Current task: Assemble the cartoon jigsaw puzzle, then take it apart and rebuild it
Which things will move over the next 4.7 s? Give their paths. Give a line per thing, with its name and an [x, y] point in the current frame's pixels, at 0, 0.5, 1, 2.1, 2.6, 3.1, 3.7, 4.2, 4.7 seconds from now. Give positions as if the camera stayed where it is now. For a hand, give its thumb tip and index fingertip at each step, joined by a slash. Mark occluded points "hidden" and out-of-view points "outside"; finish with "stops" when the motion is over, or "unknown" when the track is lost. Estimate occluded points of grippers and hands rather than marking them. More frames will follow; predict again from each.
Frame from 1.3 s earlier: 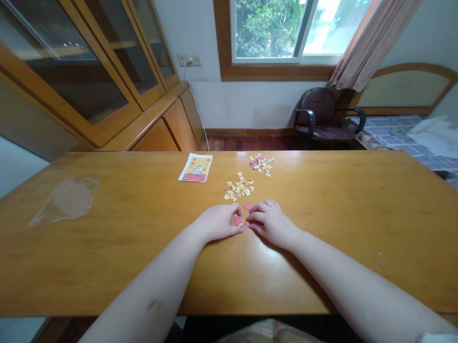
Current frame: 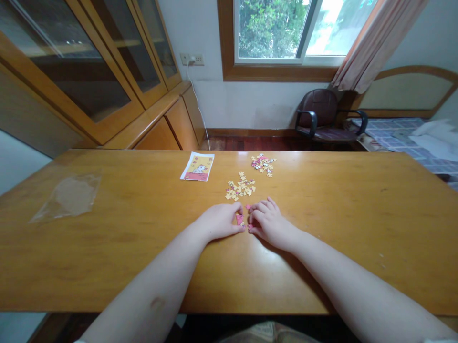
small pink puzzle piece: [248, 206] [248, 206] [248, 206] [251, 217] [249, 221] stops
right hand: [249, 231]/[251, 224] [246, 228]/[248, 223] [246, 228]/[247, 226] [250, 221]/[251, 219] [251, 222]/[252, 221] [248, 224]/[251, 222] [257, 225]/[259, 223] [254, 224]/[256, 221] [258, 220]/[257, 221]

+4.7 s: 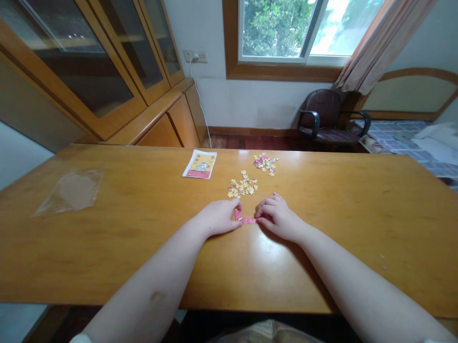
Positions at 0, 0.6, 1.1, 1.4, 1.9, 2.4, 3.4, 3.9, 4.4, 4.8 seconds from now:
right hand: [259, 219]/[258, 220] [262, 216]/[262, 217] [265, 222]/[264, 212] [265, 224]/[263, 213] [263, 227]/[263, 213] [264, 227]/[263, 216] [255, 244]/[249, 231] [253, 244]/[248, 231] [264, 232]/[263, 215] [265, 228]/[265, 217]

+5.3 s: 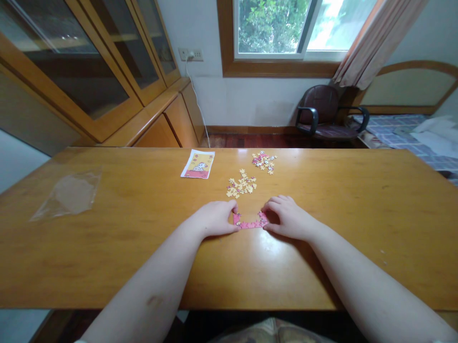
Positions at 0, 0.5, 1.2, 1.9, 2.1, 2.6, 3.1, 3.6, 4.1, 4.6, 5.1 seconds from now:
yellow puzzle edge piece: hidden [230, 194] [230, 197] [230, 203] [231, 204] [231, 205] [229, 207] [228, 207] [229, 208] [236, 208] [238, 209]
left hand: [237, 228]/[235, 216] [230, 205]/[227, 199] [227, 200]/[224, 197] [229, 206]/[225, 205] [230, 207]/[227, 206] [230, 207]/[228, 208] [229, 208]/[228, 206] [228, 209]/[230, 206] [228, 209]/[228, 207] [237, 206]/[239, 206] [238, 207]/[238, 206]
right hand: [265, 227]/[265, 215] [262, 219]/[265, 212] [262, 211]/[263, 206] [263, 211]/[263, 207] [262, 211]/[263, 207] [262, 212]/[263, 208] [262, 211]/[262, 208] [262, 211]/[262, 208] [262, 212]/[262, 208] [261, 212]/[262, 208] [252, 244]/[244, 221]

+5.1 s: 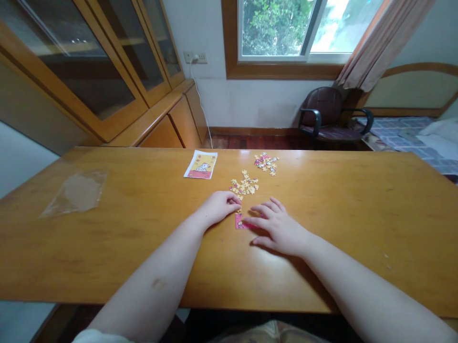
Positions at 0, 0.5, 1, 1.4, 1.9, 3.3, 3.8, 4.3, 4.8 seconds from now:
left hand: [240, 208]/[240, 207] [239, 209]/[239, 209] [238, 210]/[237, 210] [237, 210]/[236, 211] [238, 203]/[233, 206] [289, 263]/[279, 231] [289, 265]/[280, 232] stops

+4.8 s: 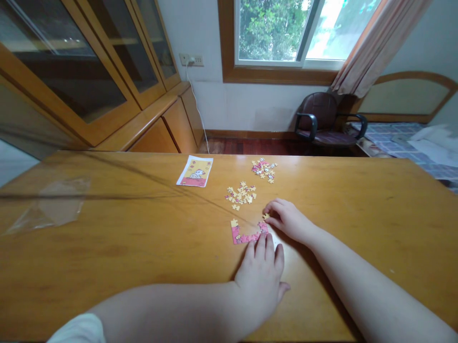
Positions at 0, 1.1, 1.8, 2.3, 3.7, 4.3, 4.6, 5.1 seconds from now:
left hand: [291, 283]/[280, 245] [290, 283]/[281, 246] [291, 283]/[281, 245] [290, 283]/[280, 246] [228, 200]/[224, 203] [228, 192]/[232, 192] [230, 196]/[237, 197] [239, 203]/[247, 200]

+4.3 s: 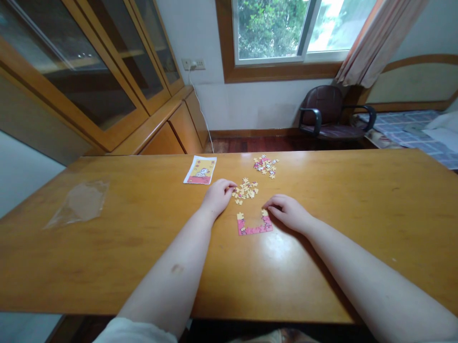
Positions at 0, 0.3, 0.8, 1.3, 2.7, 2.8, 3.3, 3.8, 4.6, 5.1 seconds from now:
bunch of yellow puzzle pieces: [246, 191] [247, 190] [249, 188] [249, 187] [249, 187] [250, 185] [247, 184] [245, 184] [236, 188] [235, 188]
left hand: [231, 188]/[236, 188] [234, 192]/[241, 193] [243, 199]/[250, 195] unknown
right hand: [271, 208]/[264, 211] [270, 208]/[265, 211] [270, 207]/[264, 210] [263, 220]/[257, 195] [269, 182]/[269, 183] [266, 184]/[266, 184] [258, 194]/[258, 191] [261, 190]/[258, 190] stops

